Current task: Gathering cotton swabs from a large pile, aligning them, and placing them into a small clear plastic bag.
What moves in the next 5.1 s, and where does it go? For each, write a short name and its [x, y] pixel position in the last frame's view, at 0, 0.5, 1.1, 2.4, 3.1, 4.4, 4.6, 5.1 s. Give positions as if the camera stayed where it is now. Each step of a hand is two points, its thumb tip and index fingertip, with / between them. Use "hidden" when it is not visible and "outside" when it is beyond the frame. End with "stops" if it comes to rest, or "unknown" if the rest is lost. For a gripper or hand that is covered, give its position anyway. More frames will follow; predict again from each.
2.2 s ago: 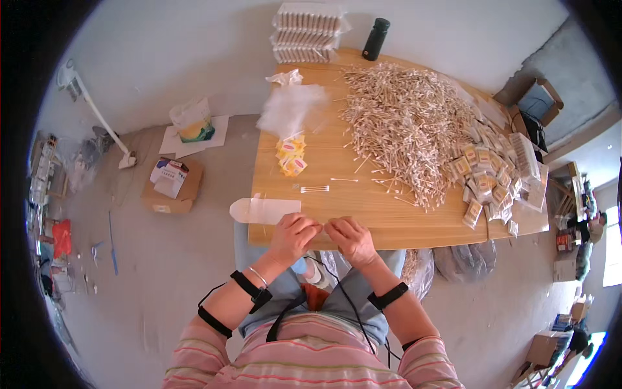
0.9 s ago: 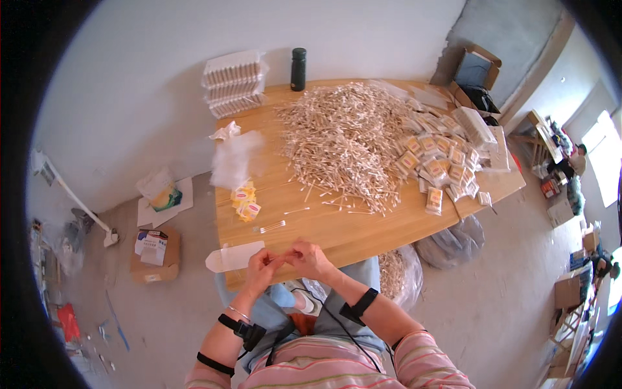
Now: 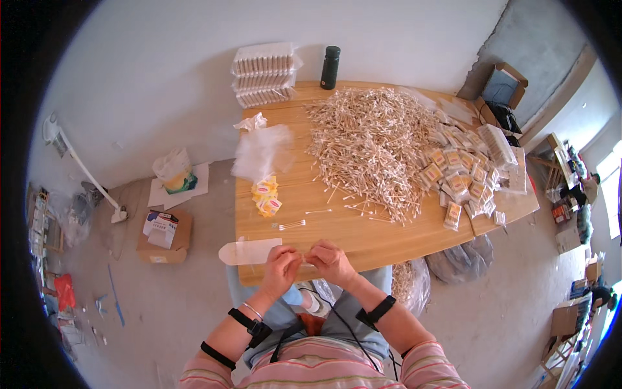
small clear plastic bag: hidden hidden hidden hidden hidden hidden [297, 161] [281, 203]
left hand: [300, 259]/[299, 258] [291, 271]/[298, 262] [293, 267]/[298, 259] [291, 261]/[289, 260] [290, 268]/[298, 262] [280, 258]/[277, 254] stops
right hand: [311, 261]/[309, 257] [311, 271]/[305, 261] [310, 270]/[307, 262] [300, 262]/[300, 261] [310, 271]/[307, 264] [288, 175]/[288, 161] [295, 183]/[295, 176] [293, 211]/[296, 212]

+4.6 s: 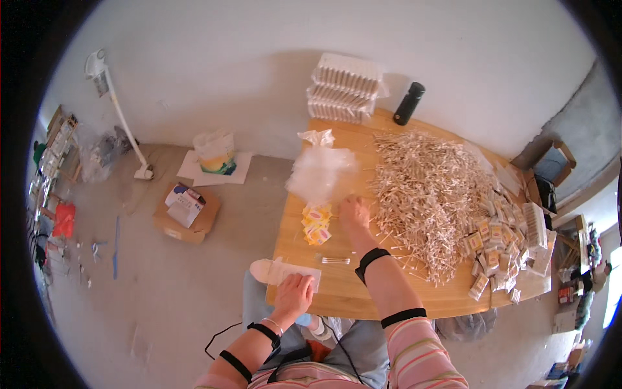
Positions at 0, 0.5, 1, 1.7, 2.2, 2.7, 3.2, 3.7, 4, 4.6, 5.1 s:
small clear plastic bag: [340, 193] [320, 236] [296, 273] [273, 268] [251, 267] [235, 257] [240, 262] [239, 261] [237, 271] [228, 258] [240, 269]
left hand: [305, 288]/[305, 283] [304, 285]/[301, 280] [297, 276]/[303, 276] [269, 280]/[263, 274] [243, 276]/[243, 274] [249, 277]/[241, 271] [250, 276]/[237, 270] [251, 275]/[236, 267] [256, 277]/[242, 269] [235, 269]/[240, 269] [255, 271]/[259, 270]
right hand: [333, 213]/[334, 206] [327, 245]/[329, 246] [308, 283]/[312, 277] [274, 266]/[276, 269] [249, 274]/[253, 277] [255, 264]/[258, 260] [260, 271]/[263, 272] [262, 268]/[265, 267] [256, 272]/[256, 267] [253, 253]/[254, 253] [265, 261]/[263, 259]

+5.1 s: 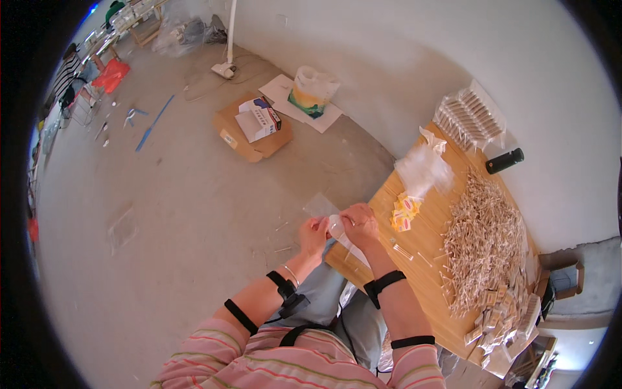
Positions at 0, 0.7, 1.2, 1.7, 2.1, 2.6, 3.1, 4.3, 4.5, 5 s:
small bunch of cotton swabs: [402, 253] [402, 253] [402, 253] [402, 253] [399, 266] [405, 273] stops
left hand: [328, 219]/[330, 220] [332, 226]/[330, 223] [332, 234]/[323, 226] [385, 250]/[394, 239] [389, 261]/[395, 256] [388, 267]/[394, 264] [391, 270]/[398, 267] [392, 273]/[404, 247] [393, 272]/[403, 244] [386, 272]/[399, 249]
right hand: [344, 216]/[344, 214] [345, 215]/[345, 216] [348, 216]/[349, 216] [416, 258]/[420, 252] [395, 259]/[395, 256] [430, 283]/[436, 284] [427, 275]/[429, 273] [411, 253]/[413, 247] [401, 265]/[404, 258] [406, 266]/[413, 257]

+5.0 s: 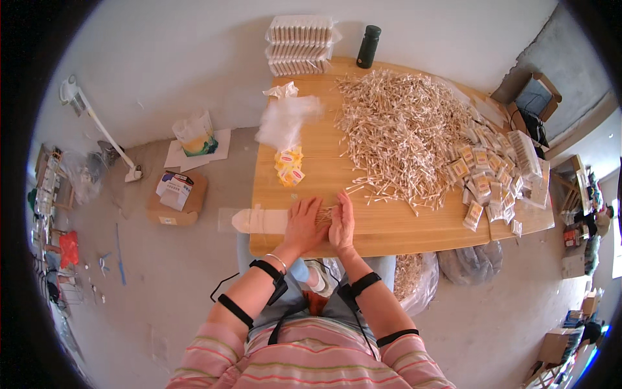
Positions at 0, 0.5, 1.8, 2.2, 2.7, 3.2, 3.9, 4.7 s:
small bunch of cotton swabs: [326, 214] [313, 214] [332, 212] [328, 220] [325, 217] [328, 216] [330, 210] [309, 212]
left hand: [323, 226]/[316, 199] [299, 214]/[302, 205] [332, 219]/[326, 189] [329, 232]/[322, 209] [332, 230]/[318, 201] [332, 230]/[322, 202] [336, 229]/[326, 193] [299, 215]/[295, 197]
right hand: [335, 208]/[337, 195] [327, 222]/[325, 210] [347, 216]/[347, 204] [360, 209]/[360, 196] [334, 207]/[333, 200] [335, 209]/[338, 194] [352, 210]/[354, 196] [310, 227]/[317, 197]

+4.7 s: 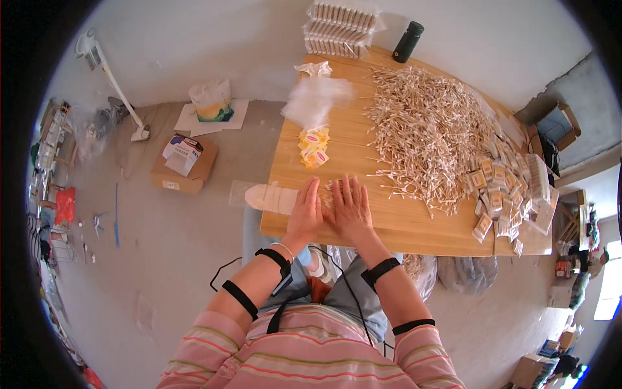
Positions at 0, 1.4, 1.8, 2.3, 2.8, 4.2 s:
small bunch of cotton swabs: [328, 196] [338, 204] [339, 204] [341, 204] [341, 204] [336, 202]
right hand: [325, 212]/[337, 182] [351, 208]/[352, 205] [355, 204]/[354, 199] [362, 196]/[361, 193] [376, 226]/[376, 222] [341, 214]/[343, 208]

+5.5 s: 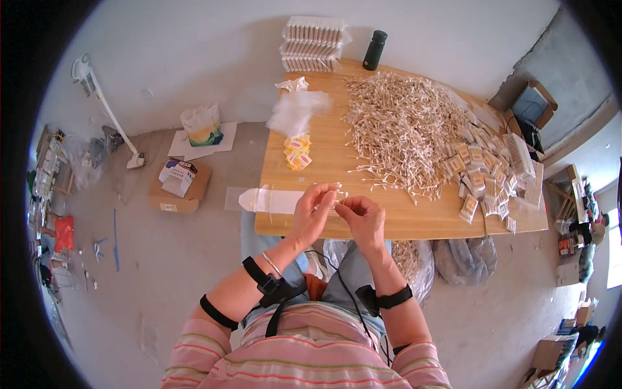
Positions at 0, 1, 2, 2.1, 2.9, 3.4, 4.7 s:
left hand: [330, 191]/[333, 191] [341, 225]/[341, 225] [313, 192]/[305, 177] [311, 191]/[303, 177] [306, 189]/[302, 176] [326, 202]/[324, 187] [317, 191]/[319, 191]
right hand: [340, 204]/[342, 205] [369, 245]/[369, 242] [343, 194]/[346, 174] [344, 193]/[346, 173] [335, 194]/[333, 189] [350, 190]/[351, 188] [362, 196]/[362, 196]

